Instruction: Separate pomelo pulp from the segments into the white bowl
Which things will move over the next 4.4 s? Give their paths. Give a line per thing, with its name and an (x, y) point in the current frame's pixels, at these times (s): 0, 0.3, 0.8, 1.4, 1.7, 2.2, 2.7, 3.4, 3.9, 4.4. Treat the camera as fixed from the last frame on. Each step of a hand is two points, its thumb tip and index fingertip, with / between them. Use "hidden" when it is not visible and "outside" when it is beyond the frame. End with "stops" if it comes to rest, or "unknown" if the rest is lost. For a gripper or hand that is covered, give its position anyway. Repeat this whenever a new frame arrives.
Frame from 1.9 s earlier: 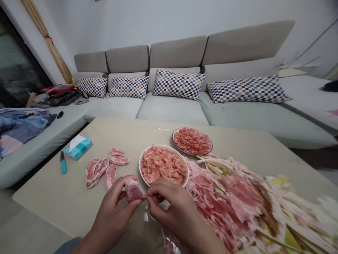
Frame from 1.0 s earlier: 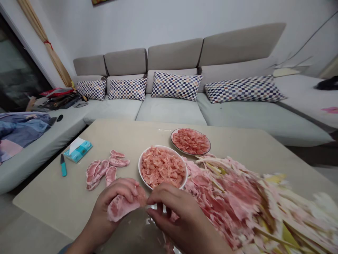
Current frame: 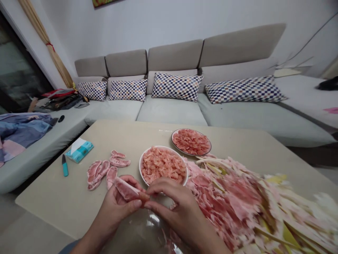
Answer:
pink pomelo segment: (130, 191) (130, 190) (130, 188) (129, 182) (131, 183) (132, 185) (134, 183) (151, 164) stops
left hand: (142, 199)/(136, 186) (141, 198)/(137, 186) (134, 190)/(131, 177) (138, 183)/(134, 172) (147, 185)/(138, 177) (148, 187)/(142, 183) (147, 183)/(145, 182) (161, 163)/(158, 165) (160, 163)/(158, 165) (162, 163)/(156, 168)
right hand: (145, 204)/(147, 195) (145, 199)/(146, 199) (151, 190)/(151, 191) (149, 186)/(144, 185) (150, 188)/(145, 180) (150, 186)/(147, 186) (151, 185)/(149, 185) (165, 168)/(162, 167) (165, 166)/(163, 166) (168, 167)/(164, 167)

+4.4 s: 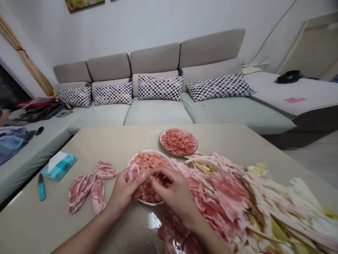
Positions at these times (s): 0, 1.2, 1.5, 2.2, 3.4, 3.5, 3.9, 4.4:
pink pomelo segment: (135, 174) (125, 190) (120, 196) (125, 195) (125, 190) (125, 190) (127, 193) (128, 196)
left hand: (145, 173)/(141, 178) (123, 178)/(126, 169) (116, 185)/(120, 181) (136, 204)/(132, 187) (130, 193)/(127, 186) (130, 194)/(127, 187) (135, 197)/(133, 187) (136, 200)/(134, 194)
right hand: (153, 177)/(148, 177) (163, 249)/outside (144, 240)/(144, 246) (140, 206)/(136, 203) (153, 182)/(150, 182) (155, 181)/(150, 177) (144, 194)/(142, 183) (141, 197)/(138, 200)

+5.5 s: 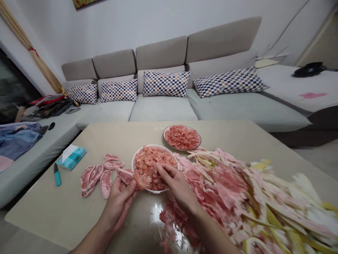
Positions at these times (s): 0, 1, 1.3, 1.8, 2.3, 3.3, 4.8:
pink pomelo segment: (130, 179) (129, 178) (131, 179) (132, 181) (134, 181) stops
left hand: (136, 179)/(133, 174) (132, 179)/(129, 172) (134, 180)/(132, 173) (139, 183)/(138, 181) (137, 180)/(138, 179) (145, 188)/(141, 182) (141, 186)/(139, 180)
right hand: (157, 166)/(152, 166) (154, 175)/(149, 174) (154, 171)/(150, 169) (141, 190)/(141, 182) (148, 181)/(142, 181) (142, 190)/(144, 185) (142, 192)/(143, 185)

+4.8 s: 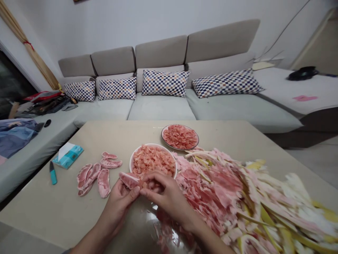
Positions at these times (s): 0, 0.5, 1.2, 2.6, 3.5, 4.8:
pink pomelo segment: (132, 182) (130, 180) (134, 181) (128, 187) (139, 176) (139, 176)
left hand: (140, 185)/(137, 179) (138, 183)/(135, 177) (135, 183)/(134, 176) (139, 179)/(137, 175) (155, 174)/(152, 173) (154, 172)/(152, 171)
right hand: (140, 191)/(141, 184) (146, 184)/(140, 177) (148, 177)/(144, 173) (149, 179)/(146, 168) (153, 174)/(152, 169) (157, 171)/(153, 167)

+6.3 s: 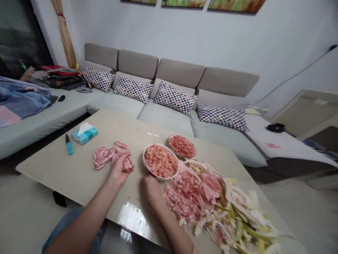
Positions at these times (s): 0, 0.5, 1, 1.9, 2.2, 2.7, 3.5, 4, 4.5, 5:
pink pomelo segment: (126, 163) (120, 163) (133, 162) (159, 158) (160, 162) (157, 164) (158, 167) (156, 161) (153, 155) (161, 156)
left hand: (126, 150)/(128, 149) (117, 150)/(121, 149) unknown
right hand: (140, 181)/(141, 176) (149, 169)/(149, 166) (163, 155)/(164, 150) (167, 162)/(162, 162) (166, 165)/(161, 165) (163, 169)/(163, 173) (162, 170)/(165, 172) (164, 165)/(165, 167) (177, 167)/(174, 169) (186, 196)/(182, 198)

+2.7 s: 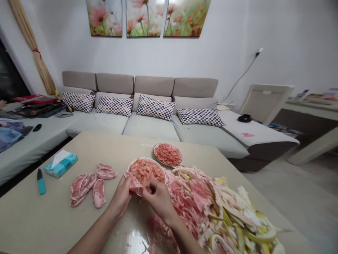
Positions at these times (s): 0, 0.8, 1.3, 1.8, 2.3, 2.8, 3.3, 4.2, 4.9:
pink pomelo segment: (135, 185) (137, 189) (135, 182) (131, 175) (140, 174) (140, 173) (140, 173) (139, 172) (134, 167)
left hand: (136, 174)/(137, 173) (138, 179)/(143, 181) (136, 175)/(143, 175) (131, 164)/(136, 163) (140, 164)/(143, 162) (142, 164)/(145, 166) (142, 166)/(144, 168) (139, 163)/(141, 165) (134, 162)/(134, 163)
right hand: (143, 189)/(143, 194) (142, 191)/(145, 193) (144, 184)/(144, 186) (157, 184)/(154, 186) (174, 215)/(171, 220) (147, 184)/(145, 173) (149, 172)/(150, 179) (144, 175)/(143, 178) (146, 184)/(144, 185)

